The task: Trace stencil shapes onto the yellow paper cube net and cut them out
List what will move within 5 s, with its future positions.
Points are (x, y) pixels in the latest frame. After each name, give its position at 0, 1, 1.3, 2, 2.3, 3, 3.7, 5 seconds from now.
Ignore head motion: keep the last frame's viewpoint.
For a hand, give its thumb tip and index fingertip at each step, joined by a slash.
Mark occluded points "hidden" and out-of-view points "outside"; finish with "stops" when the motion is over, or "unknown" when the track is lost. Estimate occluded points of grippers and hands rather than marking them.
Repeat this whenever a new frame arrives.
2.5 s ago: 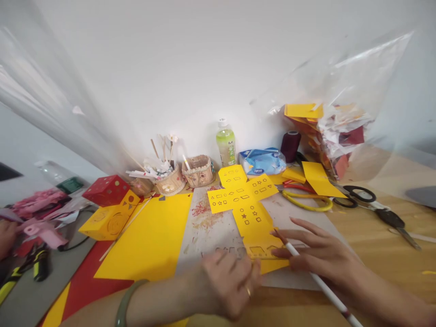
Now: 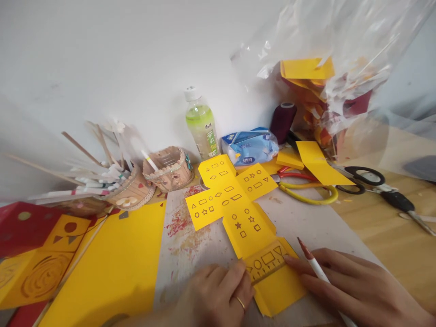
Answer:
white marker with dark red tip: (328, 287) (324, 280) (323, 279) (366, 253) (313, 268) (289, 256) (260, 240) (302, 256)
left hand: (249, 281)/(249, 277) (248, 279)/(253, 275) (249, 280)/(252, 275) (246, 295)/(252, 278) (245, 294)/(252, 275) (244, 291)/(253, 271) (242, 291)/(250, 274) (244, 297)/(253, 274)
right hand: (324, 297)/(291, 273) (317, 292)/(286, 269) (319, 300)/(288, 270) (324, 249)/(305, 243) (272, 263)/(286, 280) (260, 257)/(276, 273) (250, 249)/(262, 256) (270, 257)/(287, 269)

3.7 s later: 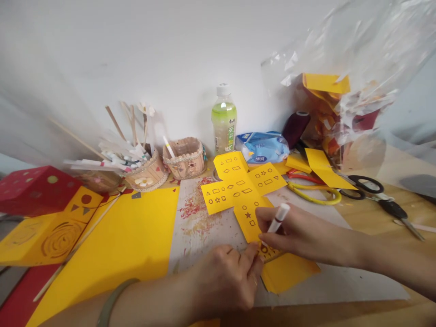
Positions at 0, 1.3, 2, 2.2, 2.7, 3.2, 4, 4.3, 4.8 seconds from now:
white marker with dark red tip: (275, 224) (312, 241) (289, 233) (282, 234) (318, 214) (339, 242) (322, 238) (313, 235) (316, 227)
right hand: (264, 233)/(277, 238) (281, 241)/(297, 252) (281, 235)/(293, 242) (275, 234)/(286, 242) (285, 221)/(300, 228) (303, 237)/(314, 249) (296, 238)/(313, 245) (294, 233)/(306, 241) (292, 230)/(305, 237)

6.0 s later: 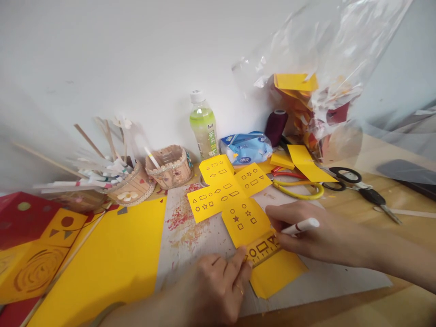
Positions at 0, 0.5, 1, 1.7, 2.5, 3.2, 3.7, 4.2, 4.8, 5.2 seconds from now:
yellow paper cube net: (236, 204) (236, 204) (236, 204) (230, 192) stops
white marker with dark red tip: (296, 229) (339, 204) (332, 265) (317, 258) (320, 276) (324, 281) (316, 281) (316, 277) (304, 236) (279, 236)
left hand: (242, 279)/(249, 264) (243, 276)/(248, 264) (251, 277)/(254, 266) (242, 277)/(249, 265) (240, 279)/(247, 264) (236, 279)/(247, 263) (239, 276)/(246, 263) stops
right hand: (284, 233)/(288, 237) (294, 204)/(296, 210) (302, 272)/(280, 236) (289, 252)/(268, 235) (305, 255)/(271, 245) (307, 259)/(275, 249) (308, 281)/(279, 248) (308, 258)/(278, 248) (268, 239)/(275, 245) (255, 243)/(267, 252)

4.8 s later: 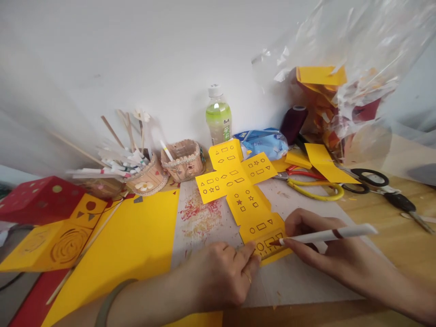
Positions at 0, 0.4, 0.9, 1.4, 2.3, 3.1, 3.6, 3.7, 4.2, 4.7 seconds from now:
white marker with dark red tip: (324, 236) (296, 234) (285, 230) (267, 233) (305, 239) (299, 232) (302, 237) (302, 236) (277, 227) (284, 215)
right hand: (283, 236)/(290, 243) (269, 239)/(282, 249) (262, 236)/(277, 248) (257, 241)/(269, 246) (278, 236)/(290, 249) (274, 238)/(291, 248) (277, 234)/(290, 245) (277, 233)/(291, 243) (273, 232)/(282, 236) (271, 226)/(282, 229)

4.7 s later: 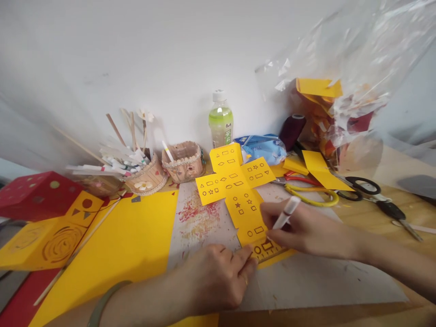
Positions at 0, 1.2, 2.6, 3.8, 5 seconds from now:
clear stencil ruler: (255, 253) (254, 254) (247, 238) (169, 223) (172, 217)
white marker with dark red tip: (283, 218) (301, 228) outside outside outside
left hand: (245, 270)/(253, 261) (247, 269)/(254, 260) (249, 271)/(256, 257) (210, 192)/(228, 190) (261, 213)/(290, 234)
right hand: (270, 230)/(280, 232) (282, 233)/(296, 240) (347, 213)/(330, 216) (369, 214)/(343, 221) (328, 320)/outside

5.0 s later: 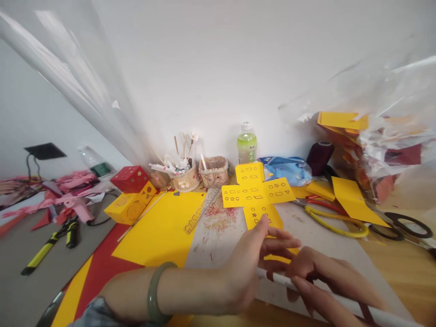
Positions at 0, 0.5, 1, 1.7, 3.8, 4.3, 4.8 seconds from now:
white marker with dark red tip: (334, 300) (316, 280) (301, 265) (283, 235) (210, 160) stops
black utility knife: hidden hidden hidden hidden (334, 143) (349, 221) (389, 229)
left hand: (264, 214)/(288, 238) (280, 250)/(308, 283) (301, 255)/(309, 246) (266, 237)/(272, 240) (240, 300)/(246, 295) (254, 265)/(260, 261) (259, 282)/(264, 275)

